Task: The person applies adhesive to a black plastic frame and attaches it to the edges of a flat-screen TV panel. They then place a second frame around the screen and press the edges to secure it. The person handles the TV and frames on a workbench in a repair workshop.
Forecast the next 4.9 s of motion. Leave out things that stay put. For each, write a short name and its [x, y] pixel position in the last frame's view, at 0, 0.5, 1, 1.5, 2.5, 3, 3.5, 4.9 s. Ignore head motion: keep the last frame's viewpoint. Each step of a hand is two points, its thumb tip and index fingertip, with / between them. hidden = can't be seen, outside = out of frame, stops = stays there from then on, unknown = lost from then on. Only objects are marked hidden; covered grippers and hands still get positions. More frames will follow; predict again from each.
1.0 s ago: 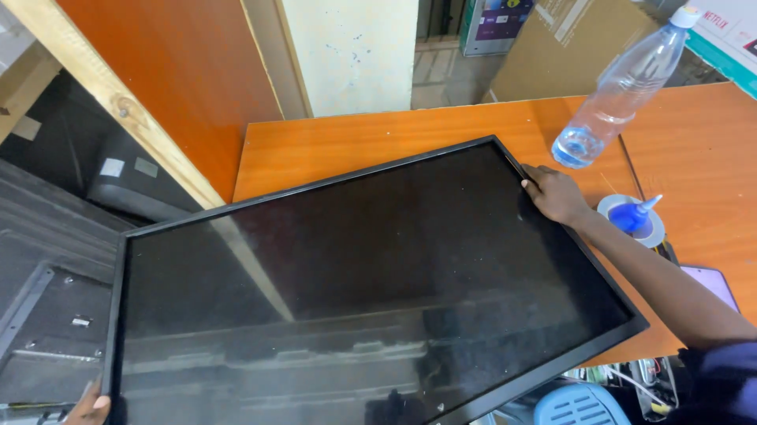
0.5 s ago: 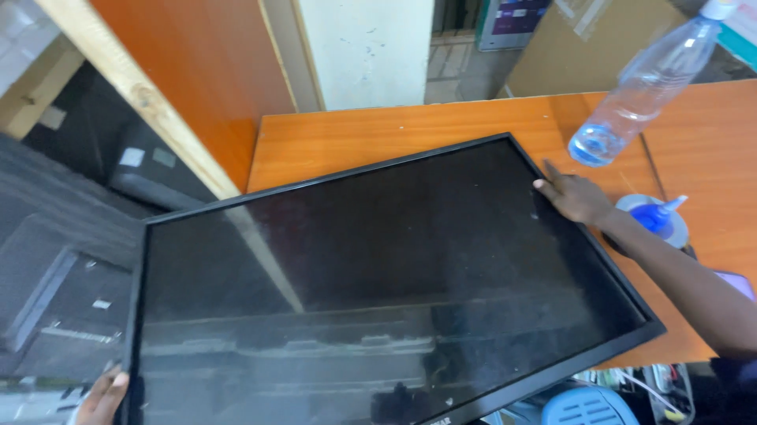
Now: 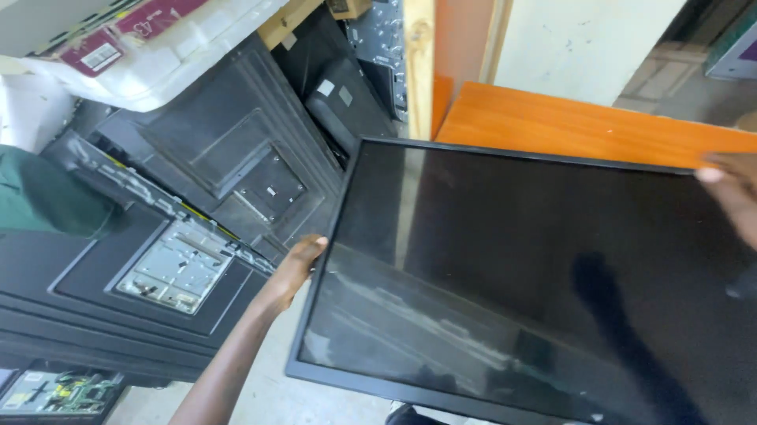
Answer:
black flat-screen TV with plastic frame: [574, 283] [515, 295] [493, 296] [507, 294] [522, 283] [522, 284] [512, 284] [489, 291]
left hand: [325, 238]/[322, 251] [352, 133]/[354, 147] [355, 134]/[362, 146] [349, 131]/[356, 142] [421, 136]/[419, 150] [425, 140]/[418, 155] [419, 135]/[419, 147] [484, 153]/[470, 148]
right hand: [663, 170]/[667, 151] [377, 125]/[374, 130] [378, 135]/[384, 140] [404, 135]/[410, 140] [457, 144]/[453, 149] [446, 147]/[452, 148] [469, 146]/[479, 153] [685, 165]/[679, 163]

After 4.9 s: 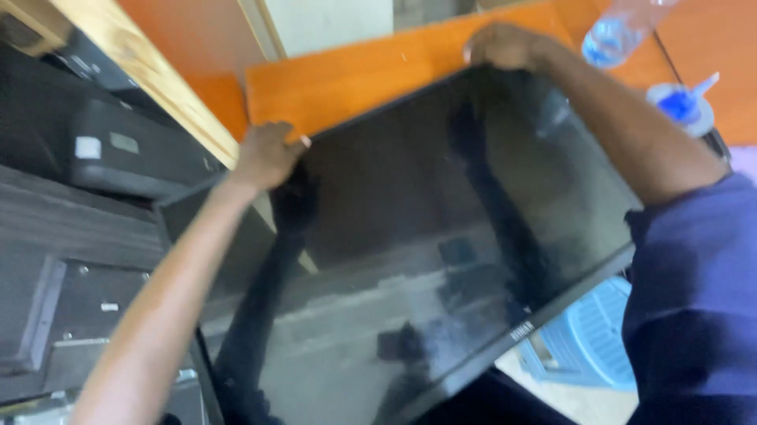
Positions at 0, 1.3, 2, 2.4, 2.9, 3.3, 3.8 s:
black flat-screen TV with plastic frame: [396, 260] [418, 222] [421, 235] [432, 235] [429, 241] [422, 228] [419, 229]
left hand: [309, 139]/[292, 141] [421, 77]/[413, 93] [443, 67]/[440, 79] [507, 44]/[505, 57] [510, 45]/[496, 52] [483, 50]/[472, 65] [406, 65]/[398, 73]
right hand: [470, 61]/[465, 62] [470, 61]/[471, 64] [527, 27]/[524, 32] [528, 38]/[527, 52] [523, 44]/[518, 57] [554, 51]/[545, 60] [566, 61]/[557, 80]

